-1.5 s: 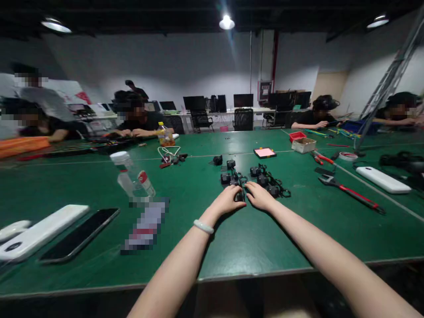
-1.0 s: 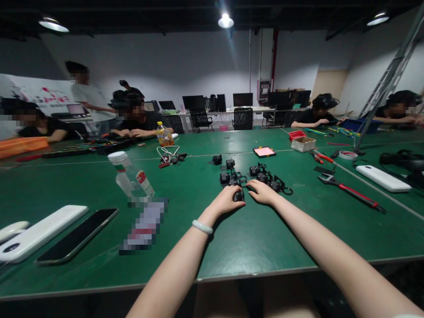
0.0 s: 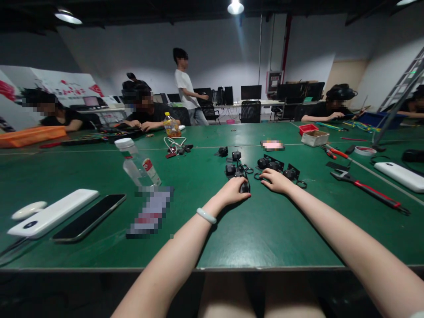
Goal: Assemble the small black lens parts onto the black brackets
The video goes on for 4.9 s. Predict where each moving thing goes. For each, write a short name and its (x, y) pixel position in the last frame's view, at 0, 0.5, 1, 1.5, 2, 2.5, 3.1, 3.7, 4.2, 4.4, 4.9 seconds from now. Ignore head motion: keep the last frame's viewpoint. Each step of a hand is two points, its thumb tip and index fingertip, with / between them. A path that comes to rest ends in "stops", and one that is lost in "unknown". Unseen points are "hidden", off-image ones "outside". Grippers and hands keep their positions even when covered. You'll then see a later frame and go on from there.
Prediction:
black lens part with bracket: (244, 187) (254, 197) (257, 202) (253, 198) (253, 196) (254, 195) stops
black ring nut: (257, 177) (256, 184) (258, 187) (261, 189) (262, 191) hidden hidden (261, 195) stops
left hand: (250, 197)/(249, 185) (260, 205)/(257, 196) (261, 210)/(257, 202) (259, 205)/(253, 197) (258, 202)/(253, 191) (257, 202)/(256, 190) (258, 203)/(257, 189) (258, 201)/(257, 184) (258, 200)/(258, 187) (258, 200)/(258, 186) (261, 203)/(260, 188)
right hand: (263, 183)/(258, 178) (261, 190)/(256, 187) (263, 191)/(262, 190) (264, 193)/(264, 193) (269, 195)/(258, 190) (268, 197)/(259, 195) (269, 200)/(258, 195) (266, 210)/(258, 194) stops

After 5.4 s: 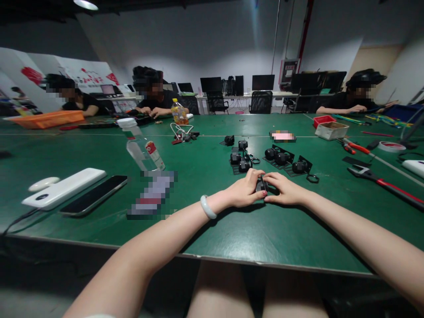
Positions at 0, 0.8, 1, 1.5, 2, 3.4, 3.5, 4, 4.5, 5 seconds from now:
right hand: (269, 202)/(261, 183) (268, 201)/(261, 184) (268, 200)/(261, 183) (270, 201)/(262, 178) (274, 186)/(271, 172) (268, 190)/(265, 177) (268, 189)/(264, 178) (268, 190)/(263, 179) (267, 190)/(263, 179) (268, 191)/(266, 182)

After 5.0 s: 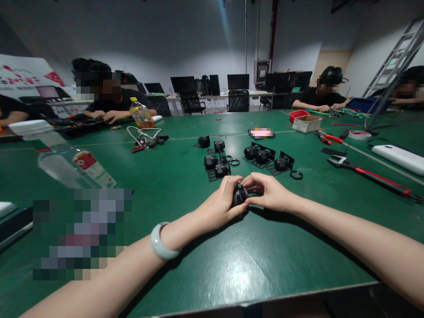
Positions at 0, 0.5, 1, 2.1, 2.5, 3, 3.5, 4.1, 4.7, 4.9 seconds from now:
right hand: (250, 203)/(246, 191) (249, 203)/(246, 191) (249, 203)/(245, 190) (246, 189)/(244, 192) (249, 195)/(244, 180) (250, 204)/(246, 186) (250, 203)/(246, 188) (247, 195)/(241, 187) (247, 189)/(243, 191) (247, 189)/(242, 188)

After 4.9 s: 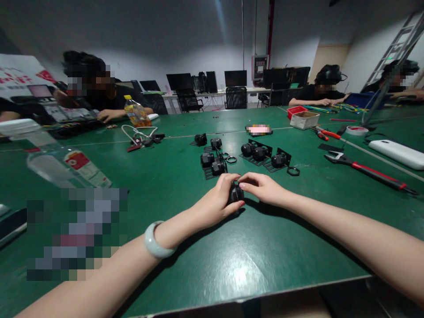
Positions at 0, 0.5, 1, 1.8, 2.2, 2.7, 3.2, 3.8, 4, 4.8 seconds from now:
right hand: (242, 187)/(238, 186) (246, 201)/(239, 183) (245, 199)/(239, 185) (243, 191)/(237, 186) (243, 187)/(239, 190) (246, 198)/(241, 182) (247, 202)/(241, 185) (246, 199)/(240, 184) (245, 198)/(239, 184) (242, 190)/(239, 186)

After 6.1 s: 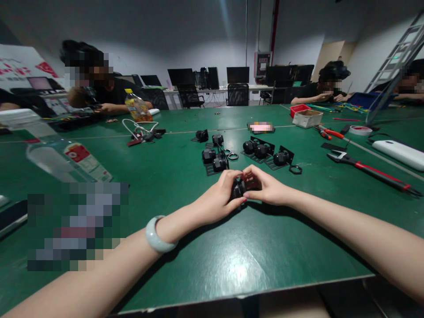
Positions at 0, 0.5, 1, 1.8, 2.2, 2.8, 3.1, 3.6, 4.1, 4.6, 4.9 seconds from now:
right hand: (247, 197)/(243, 180) (246, 195)/(242, 181) (246, 190)/(239, 181) (244, 184)/(240, 184) (244, 183)/(241, 185) (249, 198)/(241, 179) (248, 199)/(242, 181) (246, 197)/(241, 181) (246, 193)/(242, 183) (245, 189)/(242, 187) (244, 187)/(242, 188)

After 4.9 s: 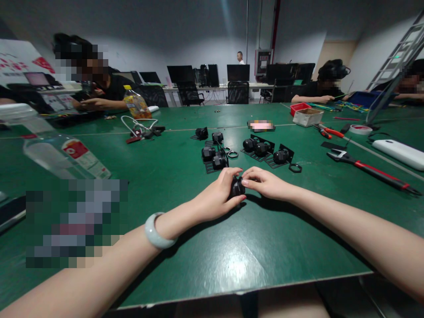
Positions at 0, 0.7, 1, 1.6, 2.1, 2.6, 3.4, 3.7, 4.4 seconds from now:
right hand: (244, 185)/(241, 186) (247, 196)/(241, 178) (247, 194)/(241, 178) (246, 193)/(241, 179) (245, 185)/(240, 181) (244, 183)/(240, 183) (248, 195)/(241, 177) (248, 197)/(240, 179) (246, 192)/(241, 180)

